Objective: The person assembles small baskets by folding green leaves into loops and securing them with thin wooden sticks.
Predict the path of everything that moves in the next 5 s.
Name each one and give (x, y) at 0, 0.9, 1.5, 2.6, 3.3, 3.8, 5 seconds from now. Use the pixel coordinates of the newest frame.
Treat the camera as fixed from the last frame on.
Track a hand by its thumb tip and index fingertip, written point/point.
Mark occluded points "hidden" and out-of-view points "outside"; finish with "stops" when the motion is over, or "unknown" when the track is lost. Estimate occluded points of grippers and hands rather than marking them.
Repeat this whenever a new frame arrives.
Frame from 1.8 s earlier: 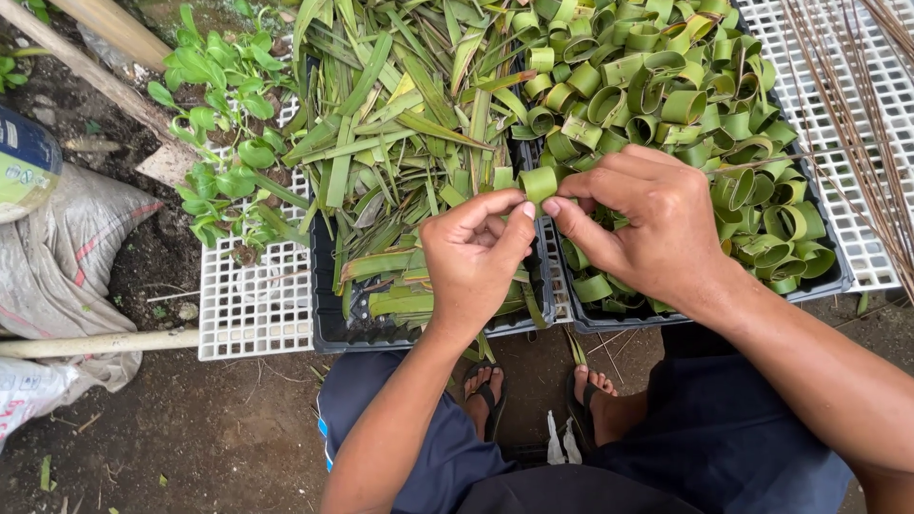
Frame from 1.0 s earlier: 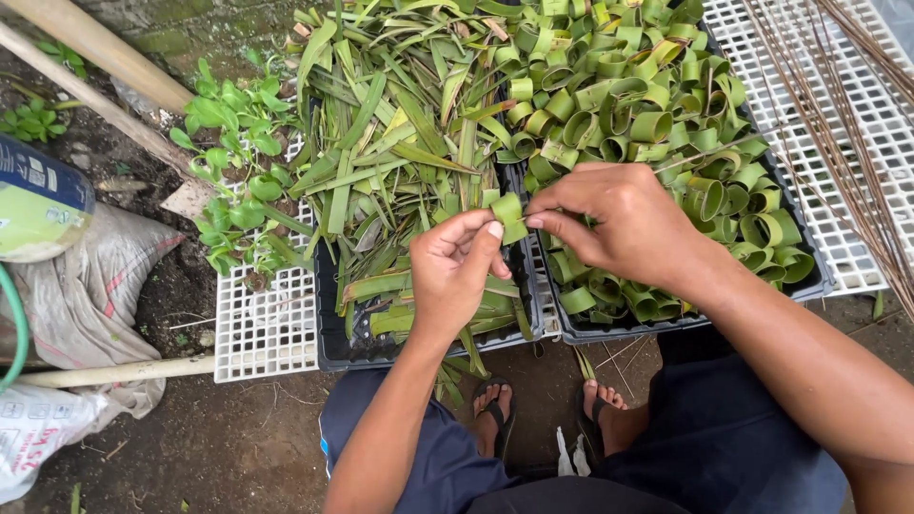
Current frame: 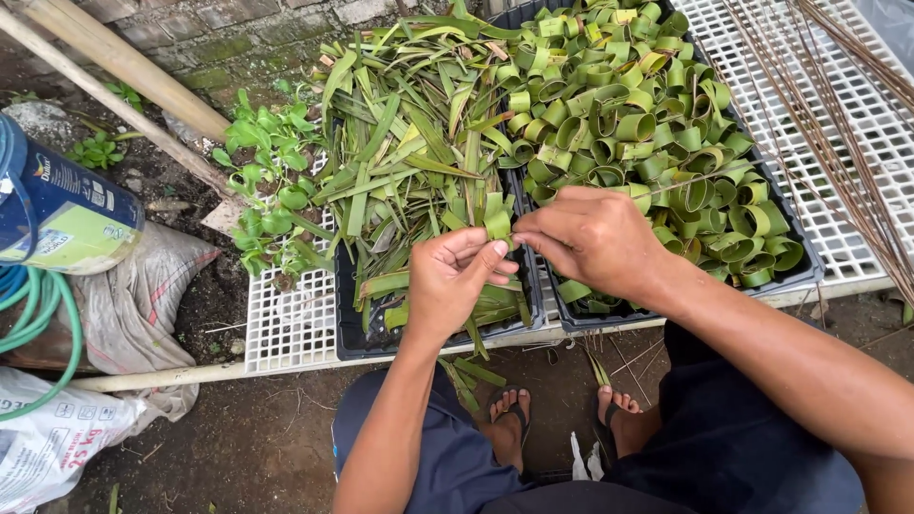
green leaf loop: (498, 226) (475, 225) (450, 190) (569, 119) hidden hidden hidden
short thin wooden stick: (643, 194) (616, 189) (625, 205) (617, 136) hidden hidden hidden
left hand: (504, 246)/(508, 234) (486, 245)/(484, 229) (456, 204)/(462, 197) (566, 124)/(576, 122) (685, 155)/(649, 60) (625, 98)/(629, 47) (566, 85)/(560, 73)
right hand: (521, 230)/(523, 235) (500, 225)/(497, 233) (517, 203)/(518, 221) (642, 138)/(632, 161) (726, 101)/(748, 91) (656, 107)/(700, 59) outside

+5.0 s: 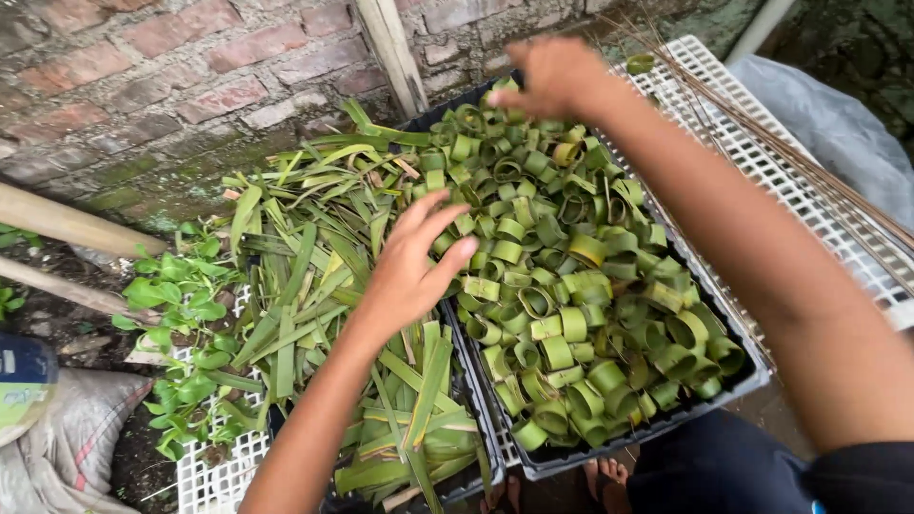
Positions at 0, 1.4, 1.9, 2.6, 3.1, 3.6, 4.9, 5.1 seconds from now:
green leaf loop: (640, 63) (640, 63) (609, 102) (566, 156) hidden hidden hidden hidden
left hand: (473, 237)/(468, 207) (409, 398)/(410, 372) (397, 398)/(393, 372) (397, 409)/(396, 381) (414, 400)/(433, 395) (345, 419)/(352, 408) (379, 427)/(387, 420) (394, 421)/(401, 411)
right hand: (482, 105)/(504, 52) (627, 133)/(639, 110) unknown

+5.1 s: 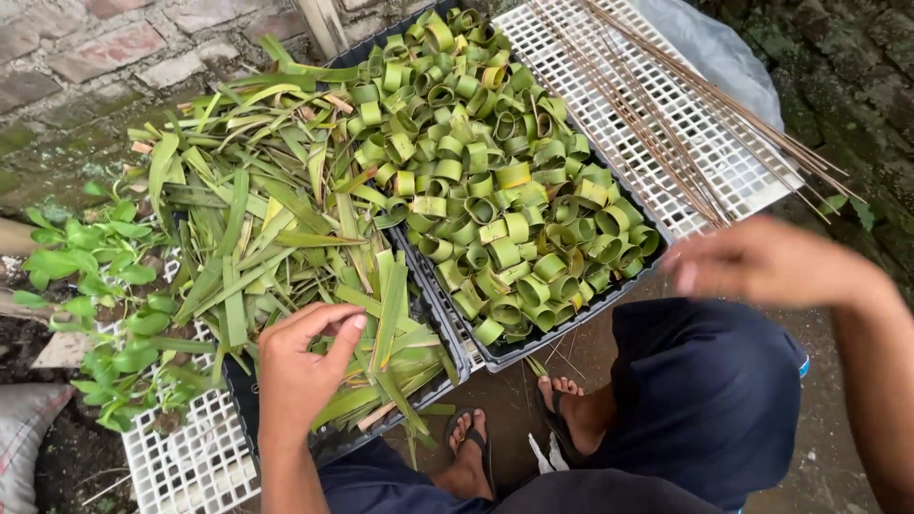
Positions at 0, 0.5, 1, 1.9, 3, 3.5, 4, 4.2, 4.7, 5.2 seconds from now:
bundle of thin brown sticks: (671, 107) (671, 85) (670, 94) (643, 131) (633, 134) stops
long thin wooden stick: hidden hidden hidden hidden (826, 139) (675, 190) (579, 222) (580, 229) (502, 254) (480, 237)
left hand: (358, 320)/(364, 314) (361, 323)/(366, 313) (359, 317)/(365, 307) (357, 320)/(362, 311) (350, 316)/(358, 303) (347, 301)/(355, 290) (350, 289)/(315, 233) (307, 306)/(304, 271) (299, 312)/(307, 293) (138, 346)/(131, 352)
right hand: (689, 285)/(668, 277) (746, 116)/(777, 95) (744, 163)/(747, 140) (708, 204)/(694, 197) (873, 175)/(871, 167) unknown

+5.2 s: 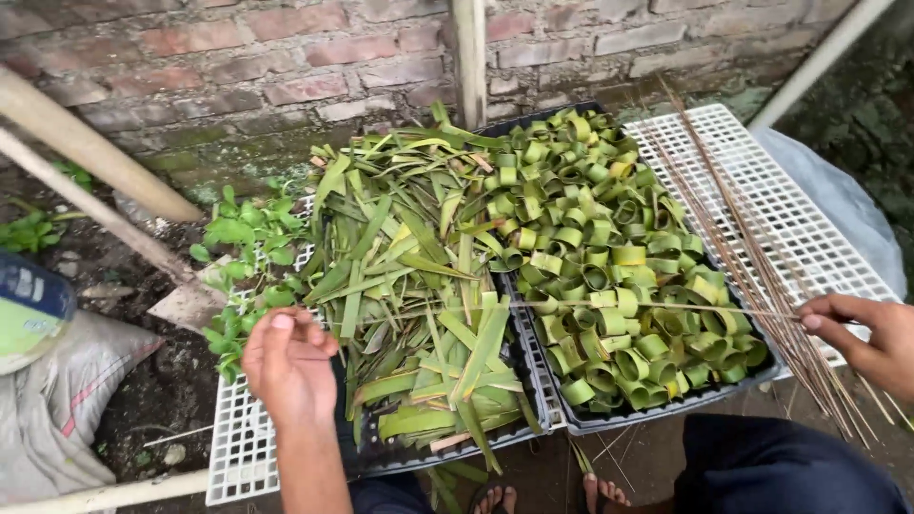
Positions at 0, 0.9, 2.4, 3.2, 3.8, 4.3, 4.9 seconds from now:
long thin wooden stick: (586, 304) (590, 309) (749, 348) (773, 374) (791, 394) (746, 356) (875, 384)
left hand: (296, 313)/(291, 316) (464, 335)/(456, 320) (547, 344)/(552, 350) (560, 438)/(565, 440) (535, 375)/(543, 380) (525, 376)/(534, 378) (626, 503)/(630, 503)
right hand: (804, 318)/(801, 319) (665, 317)/(657, 305) (582, 358)/(573, 343) (592, 406)/(592, 415) (597, 369)/(600, 391) (587, 371)/(597, 388) (657, 371)/(679, 383)

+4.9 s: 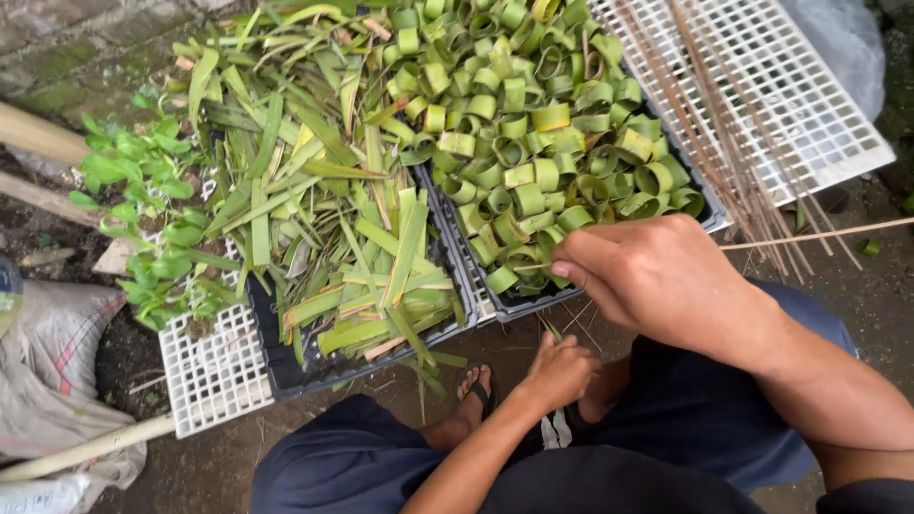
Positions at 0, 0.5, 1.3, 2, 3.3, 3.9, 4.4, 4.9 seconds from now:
bundle of thin brown sticks: (714, 121) (714, 121) (714, 121) (684, 97) (691, 126) stops
long thin wooden stick: (785, 240) outside outside (444, 114) (553, 272) hidden hidden (672, 79)
left hand: (583, 375)/(587, 375) (606, 429)/(617, 400) (262, 273)/(303, 292) (281, 269)/(313, 289) (382, 264)/(399, 291) (443, 270)/(445, 243) (263, 198)/(269, 177) (375, 255)/(378, 251)
right hand: (558, 262)/(584, 270) (612, 266)/(588, 272) (871, 144)/(898, 138) (727, 217)/(745, 184) (690, 272)/(662, 256) (808, 173)/(803, 178) (752, 112)/(753, 100) (512, 177)/(503, 174)

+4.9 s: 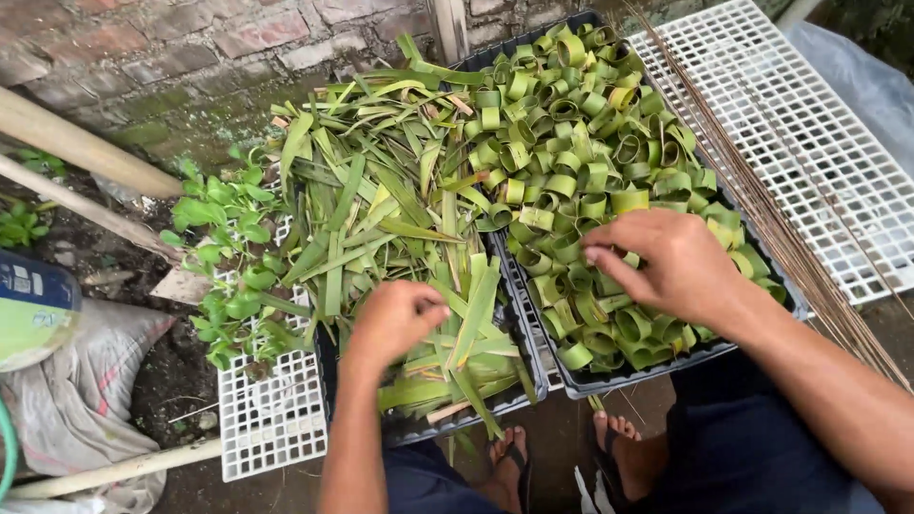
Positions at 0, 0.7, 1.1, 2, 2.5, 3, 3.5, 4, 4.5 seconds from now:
bunch of flat green leaf strips: (467, 336) (467, 336) (467, 336) (433, 346) (457, 340) (443, 353) (429, 353) (445, 317) (427, 341)
left hand: (443, 311)/(444, 307) (355, 308)/(356, 295) (353, 302)/(353, 294) (423, 341)/(430, 320) (458, 345)/(456, 287) (439, 341)/(427, 282) (419, 333)/(421, 278) (467, 371)/(476, 354) (440, 397)/(435, 406)
right hand: (596, 253)/(586, 249) (569, 295)/(563, 287) (434, 410)/(430, 412) (472, 297)/(456, 291) (500, 321)/(496, 319) (495, 340)/(464, 340) (505, 344)/(482, 331) (513, 342)/(519, 350) (480, 353)/(499, 357)

